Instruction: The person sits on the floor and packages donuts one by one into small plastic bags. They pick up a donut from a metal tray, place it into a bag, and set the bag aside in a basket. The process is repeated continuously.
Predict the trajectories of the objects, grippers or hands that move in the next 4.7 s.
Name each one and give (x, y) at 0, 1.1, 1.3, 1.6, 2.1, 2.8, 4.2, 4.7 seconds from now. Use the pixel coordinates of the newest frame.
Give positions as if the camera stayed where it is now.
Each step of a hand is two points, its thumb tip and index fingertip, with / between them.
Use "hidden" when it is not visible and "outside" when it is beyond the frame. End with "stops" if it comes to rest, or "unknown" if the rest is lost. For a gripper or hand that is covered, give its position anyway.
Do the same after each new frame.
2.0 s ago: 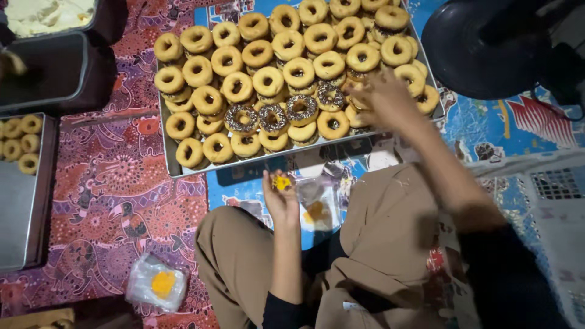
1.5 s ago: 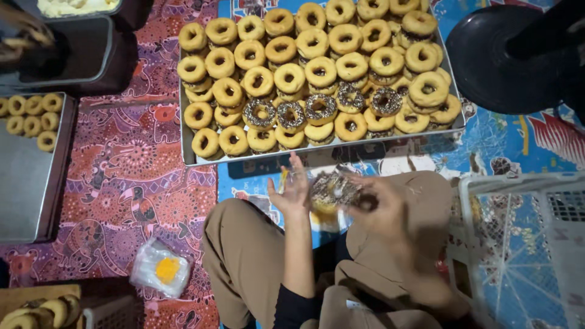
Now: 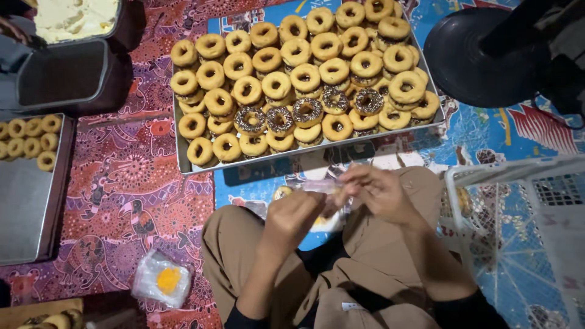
chocolate sprinkle donut: (329, 205) (307, 212) (300, 204) (270, 230) (242, 199) (275, 196) (281, 199) (281, 199)
clear bag with yellow logo: (326, 196) (306, 209) (299, 203) (269, 227) (241, 198) (275, 195) (281, 199) (281, 199)
clear bag with yellow logo: hidden hidden hidden hidden hidden (313, 209) (339, 176) (307, 175)
left hand: (322, 204)/(319, 199) (297, 214)/(293, 210) (298, 216)/(292, 213) (243, 210)/(246, 192) (205, 181)/(212, 184) (264, 202)/(254, 202) (360, 198)/(362, 186) (287, 168)/(294, 169)
right hand: (346, 192)/(336, 183) (311, 222)/(301, 201) (320, 207)/(313, 202) (336, 180)/(331, 165) (252, 184)/(250, 186) (309, 205)/(312, 193) (340, 206)/(341, 181) (389, 99)/(417, 82)

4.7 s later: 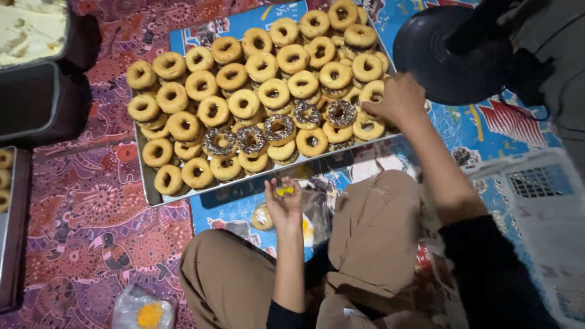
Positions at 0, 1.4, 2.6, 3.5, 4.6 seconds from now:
bagged donut: hidden hidden hidden (280, 217) (439, 204)
chocolate sprinkle donut: (262, 218) (262, 218) hidden (279, 211) (454, 202)
chocolate sprinkle donut: (375, 96) (323, 253) (241, 243) (280, 208) (470, 200)
clear bag with yellow logo: (262, 218) (262, 218) hidden (279, 211) (454, 202)
clear bag with yellow logo: (286, 190) (305, 223) (241, 240) (280, 208) (470, 200)
left hand: (264, 185)/(272, 184) (296, 213)/(306, 195) (211, 227)/(212, 230) (266, 203)/(271, 209) (256, 242)/(266, 235)
right hand: (362, 108)/(387, 89) (320, 248)/(317, 242) (246, 219)/(244, 216) (271, 217)/(290, 197) (445, 178)/(466, 176)

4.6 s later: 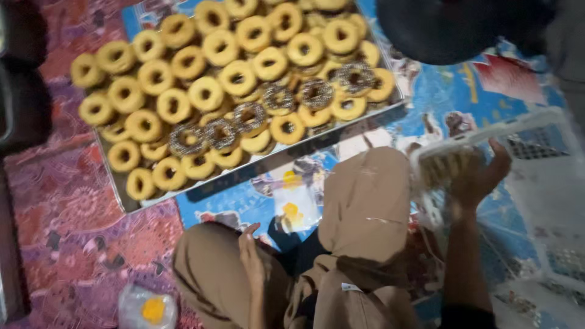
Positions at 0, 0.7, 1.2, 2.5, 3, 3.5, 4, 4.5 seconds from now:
chocolate sprinkle donut: (354, 79) (354, 79) (354, 79) (356, 74) (260, 199) (221, 208) (308, 268) (264, 248)
clear bag with yellow logo: (291, 178) (294, 188) (307, 207) (236, 172) (244, 184) (220, 208) (307, 270) (263, 250)
left hand: (248, 232)/(258, 223) (262, 202)/(243, 187) (282, 185)/(296, 183) (215, 172)/(225, 161) (226, 191)/(234, 168) (260, 205)/(254, 166) (282, 238)/(277, 233) (243, 279)/(237, 277)
right hand: (437, 144)/(459, 140) (298, 185)/(297, 175) (315, 190)/(316, 170) (345, 97)/(369, 75) (275, 215)/(273, 183) (274, 223)/(266, 203) (298, 238)/(288, 219) (284, 216)/(278, 208)

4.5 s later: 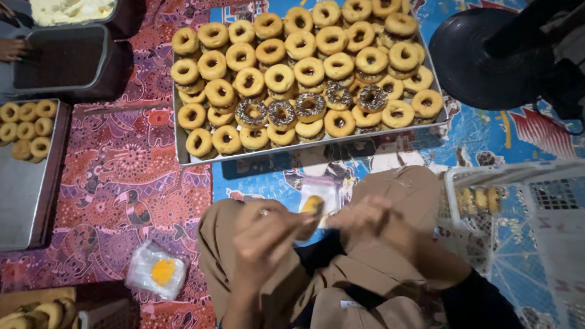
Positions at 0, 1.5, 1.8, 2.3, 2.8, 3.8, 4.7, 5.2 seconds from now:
chocolate sprinkle donut: (311, 212) (289, 211) (251, 198) (270, 211) (270, 205) (271, 192) stops
chocolate sprinkle donut: (371, 98) (371, 98) (371, 98) (371, 98) (371, 98) (371, 98) (371, 98) (322, 181)
clear bag with yellow logo: (311, 212) (287, 206) (248, 196) (268, 210) (269, 204) (271, 192) stops
clear bag with yellow logo: hidden hidden hidden (305, 196) (305, 196) (315, 193) (278, 157) (291, 162)
left hand: (297, 222)/(297, 214) (273, 187)/(271, 192) (238, 192)/(234, 198) (250, 212)/(250, 217) (311, 230)/(281, 201) (313, 203)/(298, 189) (257, 156)/(265, 156) (271, 166)/(280, 151)
right hand: (327, 197)/(324, 188) (294, 190)/(292, 193) (276, 193)/(273, 196) (292, 214)/(293, 216) (310, 207)/(307, 201) (317, 197)/(317, 193) (358, 121)/(390, 107) (326, 198)/(337, 170)

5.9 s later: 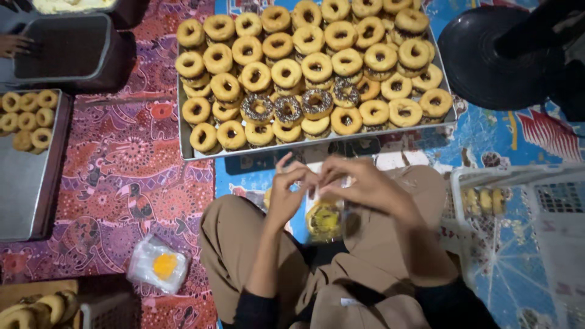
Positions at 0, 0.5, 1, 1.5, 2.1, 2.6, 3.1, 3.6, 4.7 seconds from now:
chocolate sprinkle donut: (324, 219) (336, 226) (266, 221) (253, 219) (266, 197) stops
chocolate sprinkle donut: (345, 92) (345, 92) (345, 92) (345, 92) (345, 92) (345, 92) (345, 92) (307, 182) (324, 226)
clear bag with yellow logo: (324, 218) (334, 225) (260, 219) (252, 219) (266, 197) stops
clear bag with yellow logo: hidden hidden hidden (322, 199) (317, 205) (336, 190) (266, 169) (277, 172) (324, 224)
left hand: (316, 181)/(318, 180) (322, 208)/(319, 197) (250, 184)/(252, 186) (246, 225)/(245, 229) (308, 204)/(305, 195) (335, 190)/(339, 185) (246, 162)/(255, 161) (259, 174)/(268, 164) (309, 176)/(315, 179)
right hand: (327, 194)/(326, 181) (327, 220)/(323, 210) (308, 206)/(295, 176) (297, 216)/(298, 223) (321, 193)/(317, 185) (338, 205)/(335, 201) (332, 126)/(350, 113) (315, 196)/(326, 180) (323, 197)/(323, 185)

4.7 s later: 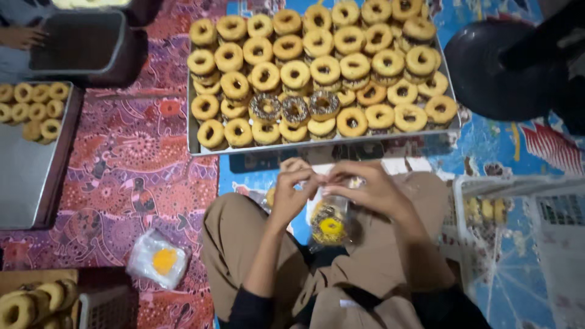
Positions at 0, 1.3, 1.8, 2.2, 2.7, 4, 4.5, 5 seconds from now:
chocolate sprinkle donut: hidden hidden hidden (277, 196) (415, 212) (512, 202) stops
chocolate sprinkle donut: (271, 196) (271, 196) (271, 196) (276, 190) (433, 202) (524, 202) stops
chocolate sprinkle donut: (330, 224) (273, 207) (256, 226) (276, 189) (430, 197) (535, 200) stops
clear bag with yellow logo: hidden hidden hidden (277, 196) (415, 212) (512, 202) stops
clear bag with yellow logo: (271, 196) (271, 196) (271, 196) (276, 190) (433, 202) (524, 202) stops
clear bag with yellow logo: (330, 222) (273, 207) (256, 227) (276, 189) (428, 197) (535, 200) stops
clear bag with yellow logo: hidden hidden (325, 206) (325, 206) (325, 206) (326, 200) (349, 225) (351, 206)
left hand: (316, 175)/(322, 178) (251, 174)/(250, 175) (244, 228)/(244, 233) (274, 190)/(264, 189) (379, 210)/(374, 183) (330, 229)/(330, 212) (348, 194)/(345, 189) (347, 201)/(350, 200)
right hand: (330, 195)/(330, 183) (294, 201)/(286, 179) (273, 235)/(278, 235) (275, 195)/(283, 193) (398, 216)/(434, 198) (326, 185)/(327, 186) (348, 218)/(347, 215) (357, 224)/(349, 214)

